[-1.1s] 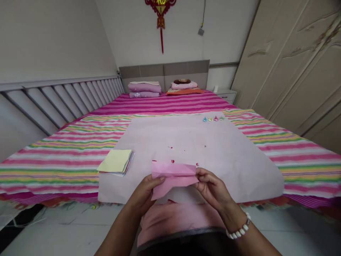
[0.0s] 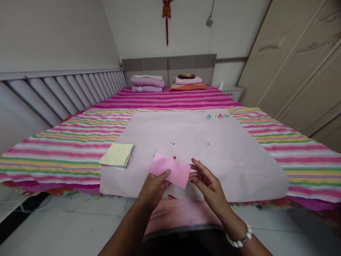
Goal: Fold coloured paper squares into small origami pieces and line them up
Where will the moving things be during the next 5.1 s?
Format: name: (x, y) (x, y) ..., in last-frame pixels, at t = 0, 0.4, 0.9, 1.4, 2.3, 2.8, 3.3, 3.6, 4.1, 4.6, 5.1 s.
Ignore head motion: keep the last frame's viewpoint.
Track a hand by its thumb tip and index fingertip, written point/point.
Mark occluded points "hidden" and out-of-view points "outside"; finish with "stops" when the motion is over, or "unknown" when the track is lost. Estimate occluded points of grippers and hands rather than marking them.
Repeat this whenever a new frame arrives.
pink origami paper: (170, 170) (170, 170) (170, 168) (181, 176) (182, 175) (180, 174) (176, 186) (181, 183) (184, 181) (184, 182) (184, 178)
left hand: (173, 168)/(172, 164) (174, 169)/(174, 162) (179, 175)/(180, 173) (180, 177)/(173, 172) (177, 179)/(174, 168) (175, 173)/(174, 174) (178, 171)/(178, 175) (175, 165)/(175, 166) (176, 178)/(173, 185) (178, 178)/(174, 185) (184, 175)/(185, 174)
right hand: (193, 175)/(190, 162) (187, 187)/(179, 177) (182, 177)/(184, 182) (182, 175)/(185, 179) (185, 169)/(184, 171) (179, 178)/(181, 161) (175, 184)/(180, 182) (179, 178)/(184, 177) (188, 165)/(188, 175) (186, 170)/(186, 172) (183, 175)/(182, 178)

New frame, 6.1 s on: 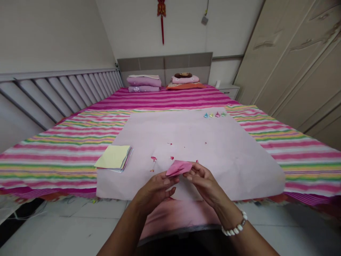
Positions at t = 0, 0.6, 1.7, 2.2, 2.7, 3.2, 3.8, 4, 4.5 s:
left hand: (173, 180)/(177, 173) (180, 170)/(184, 173) (180, 176)/(180, 171) (179, 184)/(168, 156) (172, 181)/(176, 175) (170, 182)/(178, 178) (178, 175)/(169, 156) (181, 174)/(178, 167) (183, 175)/(181, 178)
right hand: (187, 174)/(185, 166) (179, 174)/(183, 177) (184, 178)/(184, 170) (186, 179)/(185, 175) (186, 180)/(185, 175) (191, 176)/(186, 174) (181, 174)/(183, 168) (181, 174)/(185, 173) (180, 179)/(184, 172)

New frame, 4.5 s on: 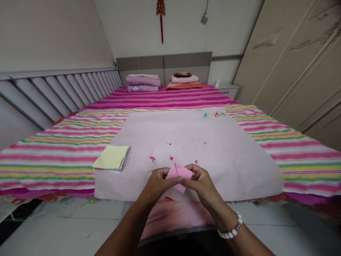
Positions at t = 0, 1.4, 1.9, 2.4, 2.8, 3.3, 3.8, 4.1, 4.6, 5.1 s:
pink origami paper: (180, 176) (180, 170) (185, 168) (184, 172) (182, 180) (180, 176) (180, 174) (183, 177) stops
left hand: (182, 177)/(180, 179) (181, 168)/(181, 171) (186, 173)/(181, 181) (175, 168)/(175, 168) (174, 172)/(168, 172) (182, 179)/(185, 178) (180, 173)/(183, 175) (175, 174)/(183, 173) (181, 173)/(178, 169) (182, 174)/(182, 177)
right hand: (178, 180)/(183, 173) (185, 168)/(186, 168) (184, 167)/(185, 169) (182, 170)/(182, 170) (189, 169)/(184, 160) (183, 178)/(185, 178) (183, 173)/(184, 173) (187, 176)/(184, 170) (184, 172)/(186, 175) (184, 173)/(186, 177)

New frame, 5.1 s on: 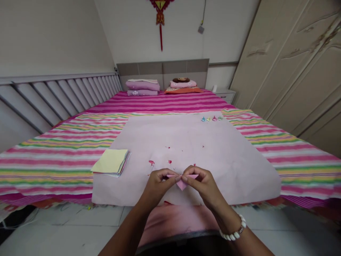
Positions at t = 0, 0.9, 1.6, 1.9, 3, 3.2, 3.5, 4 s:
pink origami paper: (182, 181) (185, 183) (182, 173) (180, 173) (180, 179) stops
left hand: (181, 177)/(181, 180) (179, 178)/(179, 185) (180, 176)/(181, 169) (184, 175)/(189, 176) (180, 177)/(185, 172) (181, 180)/(183, 170) (178, 174)/(180, 172) (178, 174)/(177, 171)
right hand: (183, 177)/(184, 180) (186, 172)/(188, 180) (182, 175)/(182, 176) (184, 175)/(180, 177) (186, 177)/(179, 174) (188, 176)/(183, 173) (189, 174)/(183, 172) (179, 178)/(182, 180)

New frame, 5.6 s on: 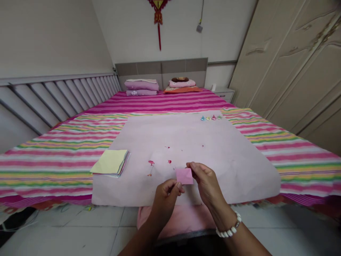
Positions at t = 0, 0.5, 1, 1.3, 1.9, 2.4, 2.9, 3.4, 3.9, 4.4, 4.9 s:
pink origami paper: (184, 176) (183, 172) (180, 175) (179, 178) (179, 175) (177, 175) (176, 170) (184, 177) (179, 178) (181, 182) (182, 184)
left hand: (181, 182)/(183, 191) (178, 180)/(174, 172) (177, 176)/(175, 175) (177, 176)/(176, 175) (179, 178)/(177, 177) (177, 174)/(177, 181) (178, 174)/(178, 180) (181, 184)/(182, 192) (179, 177)/(180, 175) (178, 178)/(177, 179) (181, 178)/(182, 184)
right hand: (189, 164)/(187, 167) (183, 175)/(184, 177) (181, 177)/(181, 164) (182, 176)/(179, 173) (182, 177)/(181, 169) (182, 175)/(183, 156) (187, 170)/(187, 156) (182, 179)/(182, 179) (181, 177)/(182, 177) (184, 180)/(182, 178) (182, 181)/(184, 183)

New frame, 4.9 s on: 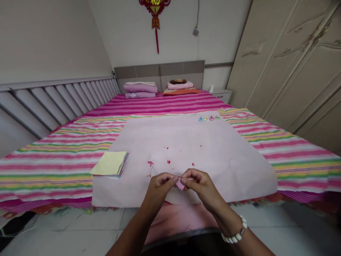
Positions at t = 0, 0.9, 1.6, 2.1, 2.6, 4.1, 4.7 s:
pink origami paper: (180, 183) (176, 188) (171, 184) (162, 186) (156, 184) (162, 182) (165, 182)
left hand: (179, 177)/(180, 183) (174, 181)/(179, 185) (168, 183)/(172, 180) (160, 179)/(167, 178) (154, 179)/(161, 177) (165, 182)/(169, 182) (165, 183)/(170, 188)
right hand: (180, 179)/(182, 182) (178, 189)/(179, 187) (170, 186)/(172, 188) (167, 185)/(167, 190) (159, 184)/(159, 187) (161, 184)/(161, 183) (165, 183)/(161, 184)

